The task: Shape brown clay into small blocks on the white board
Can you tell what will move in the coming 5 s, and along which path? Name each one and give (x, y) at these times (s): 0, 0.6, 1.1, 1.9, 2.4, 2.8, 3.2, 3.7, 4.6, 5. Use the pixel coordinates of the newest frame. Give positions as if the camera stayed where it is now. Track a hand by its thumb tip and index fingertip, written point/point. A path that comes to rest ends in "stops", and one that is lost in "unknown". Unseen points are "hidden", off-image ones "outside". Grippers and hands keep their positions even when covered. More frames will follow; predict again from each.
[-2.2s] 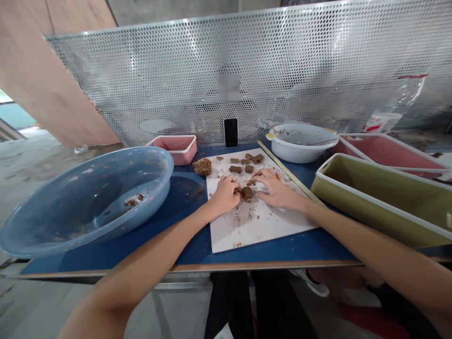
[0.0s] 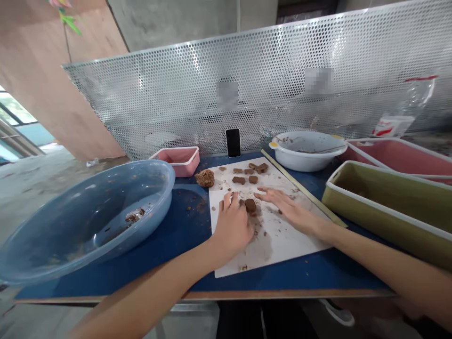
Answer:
right hand: (264, 193)/(253, 195) (261, 198)/(255, 198) (260, 198)/(254, 205) (260, 199)/(256, 211) (261, 198)/(258, 211) (261, 201)/(258, 214) (259, 215)/(248, 208) (259, 213)/(249, 208) (264, 195)/(257, 196) (262, 199)/(256, 196)

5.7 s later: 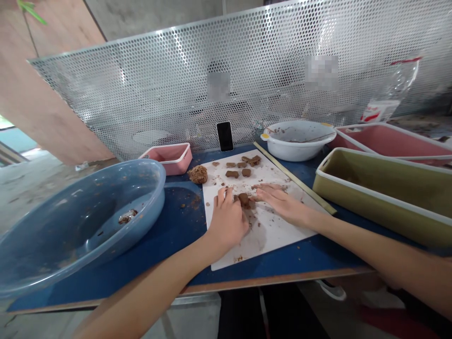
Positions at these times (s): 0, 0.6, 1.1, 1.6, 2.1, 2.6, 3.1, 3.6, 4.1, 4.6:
left hand: (240, 214)/(240, 211) (238, 210)/(237, 208) (240, 208)/(238, 212) (236, 205)/(235, 210) stops

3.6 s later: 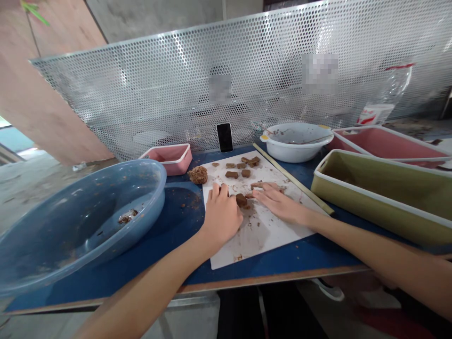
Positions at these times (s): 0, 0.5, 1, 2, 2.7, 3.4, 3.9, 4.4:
left hand: (233, 205)/(234, 207) (233, 207)/(235, 210) (234, 206)/(237, 212) (215, 186)/(225, 185) (215, 186)/(223, 180) (207, 178)/(201, 166) stops
right hand: (251, 191)/(253, 206) (251, 192)/(254, 206) (252, 193)/(254, 206) (367, 169)/(364, 172) unknown

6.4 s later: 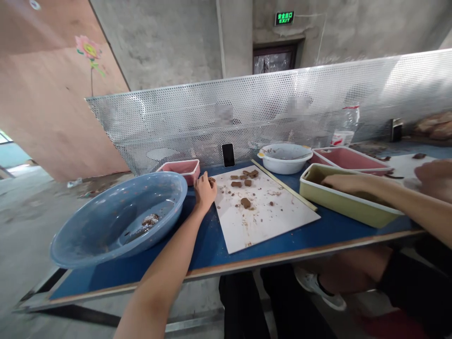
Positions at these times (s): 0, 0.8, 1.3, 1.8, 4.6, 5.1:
soft brown clay piece: hidden hidden (244, 180) (227, 193) hidden (229, 196)
left hand: (211, 182)/(208, 172) (212, 182)/(215, 180) (217, 176)/(228, 176) (218, 177)/(232, 175) (213, 181)/(223, 164) (222, 172)/(233, 165)

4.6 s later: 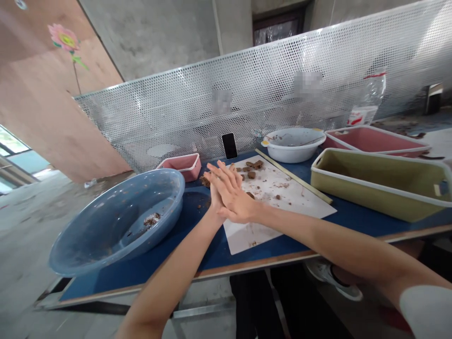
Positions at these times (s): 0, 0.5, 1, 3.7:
soft brown clay piece: hidden (228, 194) (237, 192) (315, 151)
left hand: (209, 178)/(219, 158) (219, 167)/(232, 158) (225, 173)/(244, 169) (218, 175)/(225, 170)
right hand: (217, 213)/(207, 170) (223, 190)/(216, 159) (233, 175)/(229, 146) (303, 161)/(300, 154)

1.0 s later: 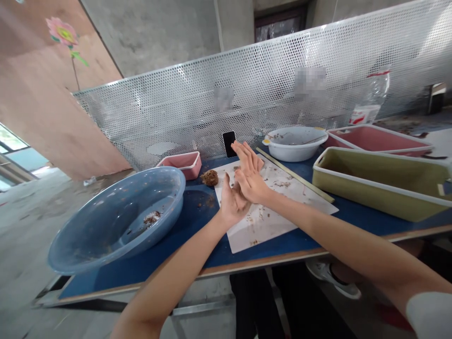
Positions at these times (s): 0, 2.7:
soft brown clay piece: (238, 190) (317, 150)
left hand: (227, 171)/(245, 168) (219, 173)/(226, 169)
right hand: (235, 173)/(231, 144) (305, 160)/(302, 152)

